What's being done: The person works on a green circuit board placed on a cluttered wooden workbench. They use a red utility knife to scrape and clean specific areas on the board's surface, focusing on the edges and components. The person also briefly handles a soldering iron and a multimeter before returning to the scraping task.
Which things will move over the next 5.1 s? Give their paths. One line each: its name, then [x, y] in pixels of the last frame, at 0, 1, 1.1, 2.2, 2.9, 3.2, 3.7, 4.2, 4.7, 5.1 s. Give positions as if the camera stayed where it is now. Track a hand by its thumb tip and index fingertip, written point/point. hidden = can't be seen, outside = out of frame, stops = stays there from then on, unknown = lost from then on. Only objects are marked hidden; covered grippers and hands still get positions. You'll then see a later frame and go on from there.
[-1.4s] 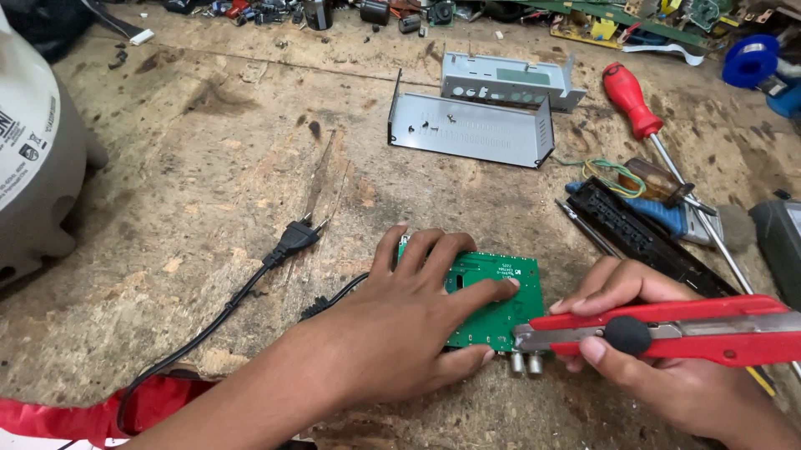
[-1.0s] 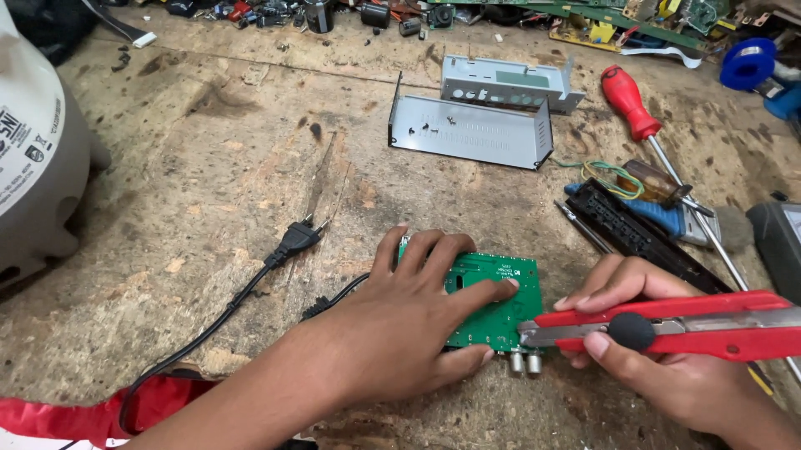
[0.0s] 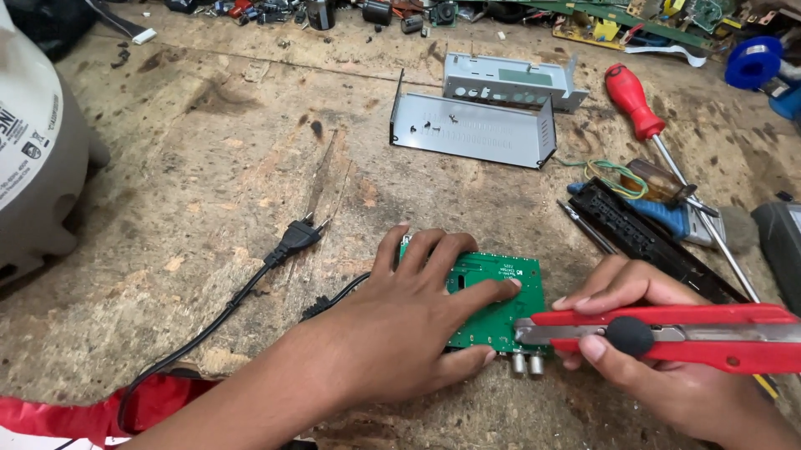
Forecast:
green circuit board: [476, 301] [477, 302] [477, 302] [476, 302] [473, 301] [488, 302] [489, 304] [491, 304] [502, 295] [501, 300]
red utility knife: [671, 336] [688, 327] [687, 330] [675, 337] [698, 330] [701, 338] [675, 350] [680, 352] outside [733, 218]
left hand: [493, 351]/[512, 284] [494, 351]/[514, 286] [494, 352]/[514, 285] [496, 354]/[515, 285] [490, 365]/[508, 269] [468, 380]/[486, 260] [477, 378]/[501, 266] [480, 376]/[500, 265] [510, 372]/[500, 253] [518, 405]/[493, 253]
right hand: [586, 338]/[580, 312] [608, 333]/[607, 315] [605, 334]/[604, 316] [586, 338]/[584, 315] [605, 330]/[605, 306] [579, 334]/[600, 306] [563, 349]/[576, 328] [563, 352]/[578, 331] [719, 223]/[739, 211] [726, 243]/[768, 217]

